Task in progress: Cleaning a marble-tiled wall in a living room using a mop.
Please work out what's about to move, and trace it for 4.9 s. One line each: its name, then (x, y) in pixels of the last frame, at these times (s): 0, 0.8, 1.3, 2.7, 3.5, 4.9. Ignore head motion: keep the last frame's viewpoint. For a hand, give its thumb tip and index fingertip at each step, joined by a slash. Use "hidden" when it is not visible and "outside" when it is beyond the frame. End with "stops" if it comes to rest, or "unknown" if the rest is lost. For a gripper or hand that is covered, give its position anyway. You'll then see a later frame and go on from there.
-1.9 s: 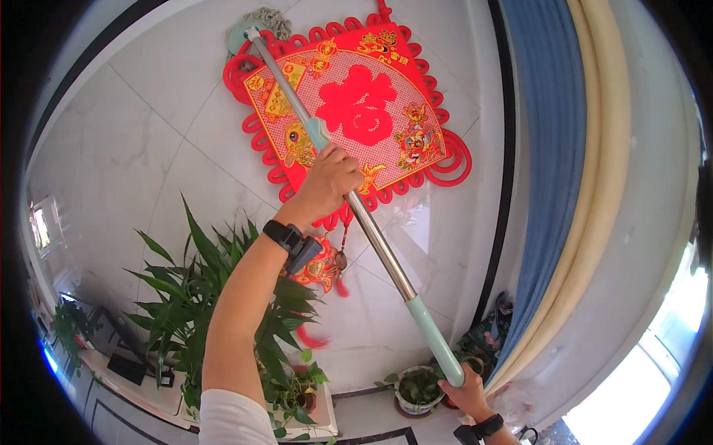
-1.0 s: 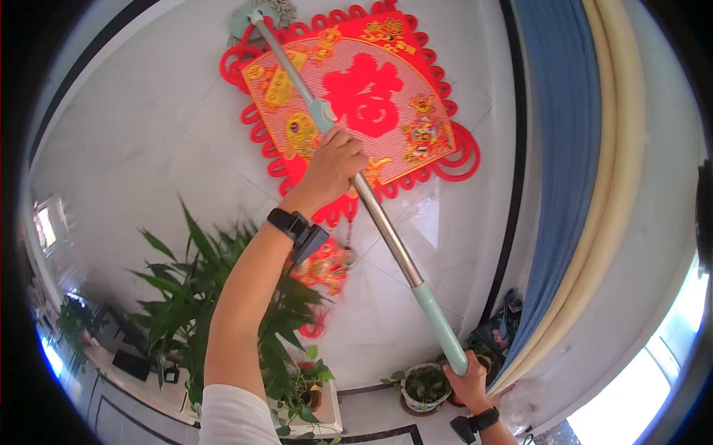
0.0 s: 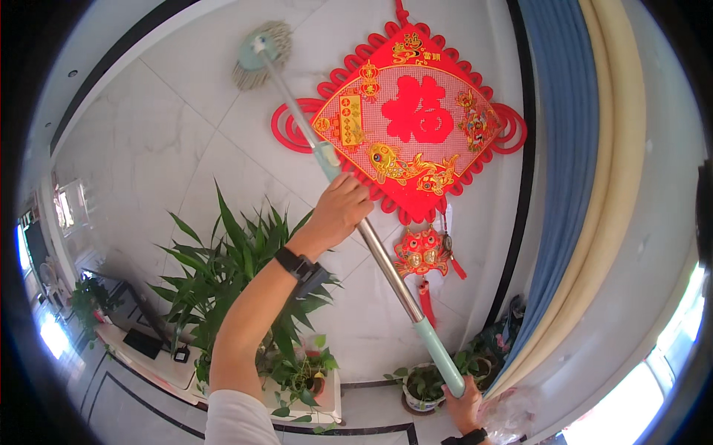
string mop with steel and mint-green handle: (330, 165) (389, 105) (422, 115) (523, 121) (557, 177) (503, 361)
left hand: (361, 212)/(365, 210) (402, 151)/(411, 149) (445, 173)/(450, 171) (526, 157)/(532, 157) (563, 223)/(566, 223) (518, 390)/(518, 389)
right hand: (445, 390)/(459, 381) (431, 381)/(442, 368) (474, 400)/(484, 388) (504, 355)/(512, 346) (505, 420)/(513, 414) outside

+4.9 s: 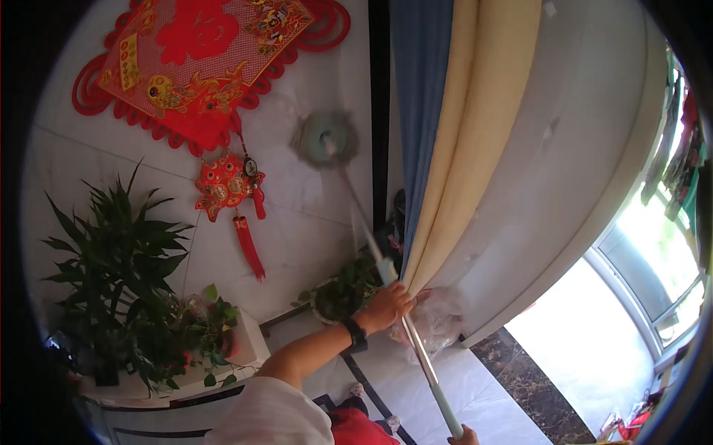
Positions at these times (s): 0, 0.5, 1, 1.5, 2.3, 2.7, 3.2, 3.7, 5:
string mop with steel and mint-green handle: (387, 270) (366, 255) (379, 297) (373, 331) (387, 248) (406, 233) (415, 313) (381, 329) (348, 321)
left hand: (404, 309)/(403, 307) (382, 295)/(377, 294) (393, 326)/(390, 326) (383, 353)/(380, 353) (400, 295)/(397, 293) (421, 278)/(417, 275) (426, 331)/(423, 331) (389, 350)/(389, 351) (369, 352)/(367, 349)
right hand: (445, 438)/(459, 422) (437, 424)/(446, 419) outside/(462, 444) outside (465, 441)/(482, 425) outside/(510, 435) outside/(521, 436) outside outside

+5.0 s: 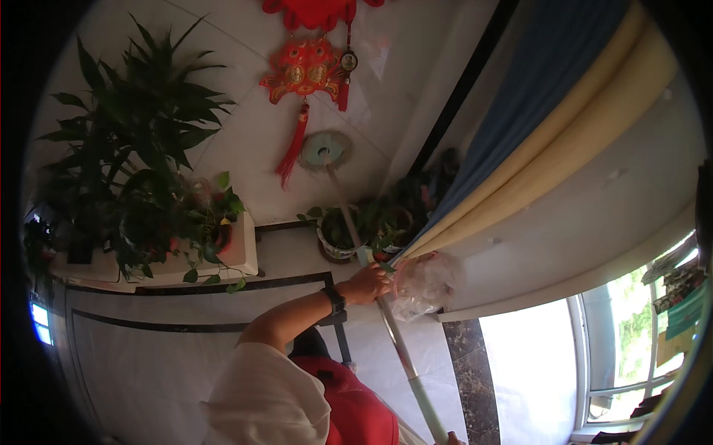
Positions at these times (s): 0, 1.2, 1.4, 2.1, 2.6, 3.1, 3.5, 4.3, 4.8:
string mop with steel and mint-green handle: (365, 257) (314, 278) (317, 266) (316, 216) (334, 228) (332, 253) (303, 247) (348, 235) (334, 216)
left hand: (377, 296)/(378, 292) (320, 310)/(322, 309) (325, 306)/(327, 305) (331, 276)/(341, 275) (354, 276)/(351, 274) (350, 282)/(349, 279) (315, 274)/(315, 274) (372, 271)/(376, 266) (365, 263)/(367, 259)
right hand: (432, 444)/(446, 431) outside/(400, 435) outside/(409, 437) (398, 430)/(410, 424) (417, 425)/(427, 420) (454, 402)/(469, 394) (398, 351)/(419, 344) (487, 406)/(509, 395) (501, 421)/(517, 416)

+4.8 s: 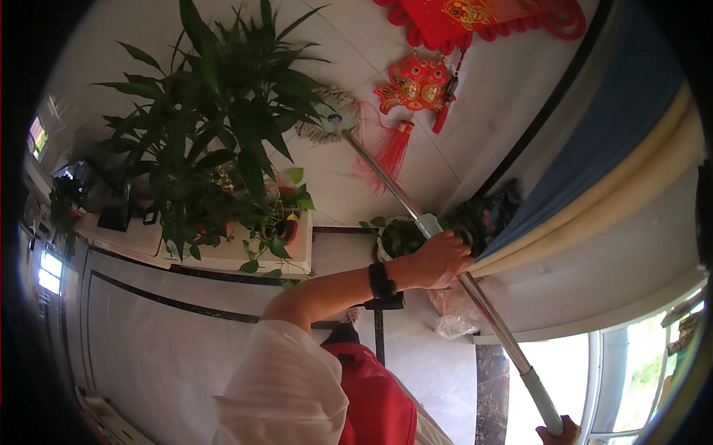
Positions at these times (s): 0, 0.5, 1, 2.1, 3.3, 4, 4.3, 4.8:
string mop with steel and mint-green handle: (430, 227) (368, 232) (427, 259) (416, 250) (365, 271) (374, 396) (285, 396) (191, 273)
left hand: (458, 273)/(462, 270) (392, 268)/(398, 262) (440, 295)/(446, 292) (429, 284)/(434, 280) (375, 307)/(376, 303) outside outside (179, 322)/(179, 322)
right hand: (542, 427)/(555, 424) (500, 406)/(514, 401) (508, 437)/(522, 434) (524, 398)/(542, 386) (419, 443)/(438, 442) outside outside outside

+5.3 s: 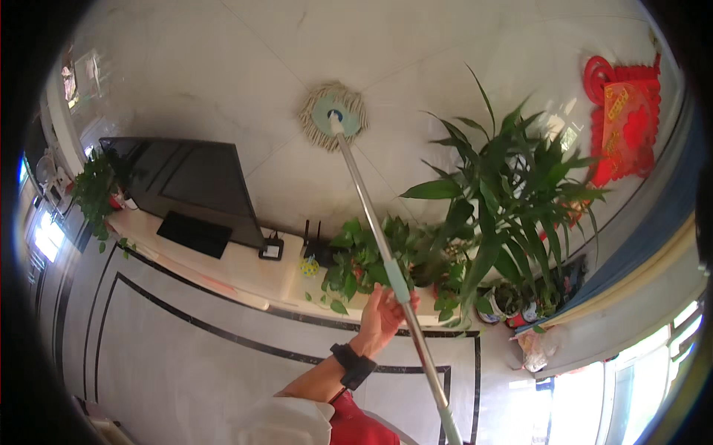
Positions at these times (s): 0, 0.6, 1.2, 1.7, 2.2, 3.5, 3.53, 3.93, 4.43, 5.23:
string mop with steel and mint-green handle: (396, 279) (374, 140) outside (339, 76) (313, 213) outside outside (308, 3) (302, 104) outside
left hand: (382, 284)/(401, 287) (405, 154)/(403, 161) outside (365, 94)/(361, 99) (337, 222)/(334, 226) outside outside (320, 86)/(314, 86) (318, 195)/(314, 194) (291, 59)/(288, 59)
right hand: outside (387, 367)/(388, 366) (359, 271)/(369, 259) (336, 323)/(345, 321) (316, 369)/(325, 371) (283, 179)/(299, 194) (284, 178)/(301, 194) (288, 216)/(306, 225) (297, 322)/(309, 317) (276, 229)/(287, 237)

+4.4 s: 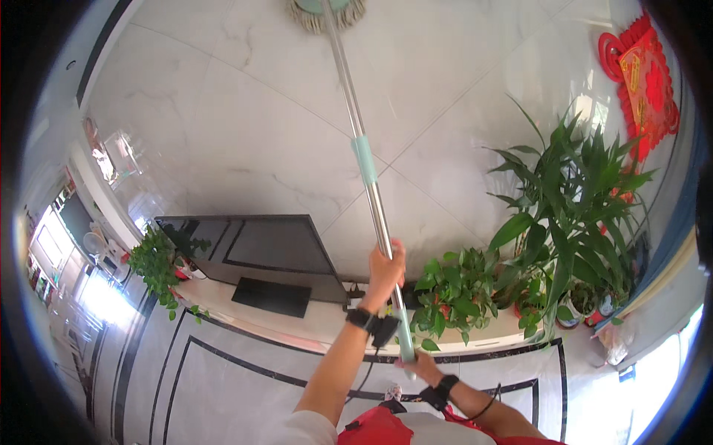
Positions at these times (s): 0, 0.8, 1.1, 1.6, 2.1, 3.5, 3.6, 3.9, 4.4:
string mop with steel and mint-green handle: (364, 160) (297, 45) (282, 14) (283, 108) (344, 240) (215, 44) (213, 39) (219, 64) (278, 173)
left hand: (402, 246)/(398, 245) (346, 122)/(342, 121) (328, 84)/(324, 85) (333, 186)/(331, 181) (393, 297)/(392, 295) (267, 93)/(266, 94) (262, 85)/(262, 87) (269, 119)/(268, 120) (340, 240)/(337, 234)
right hand: (394, 365)/(404, 358) (364, 284)/(375, 289) (349, 257)/(359, 261) (361, 323)/(373, 322) (412, 392)/(424, 390) (325, 251)/(347, 244) (316, 245)/(339, 240) (325, 277)/(346, 270) (389, 359)/(401, 349)

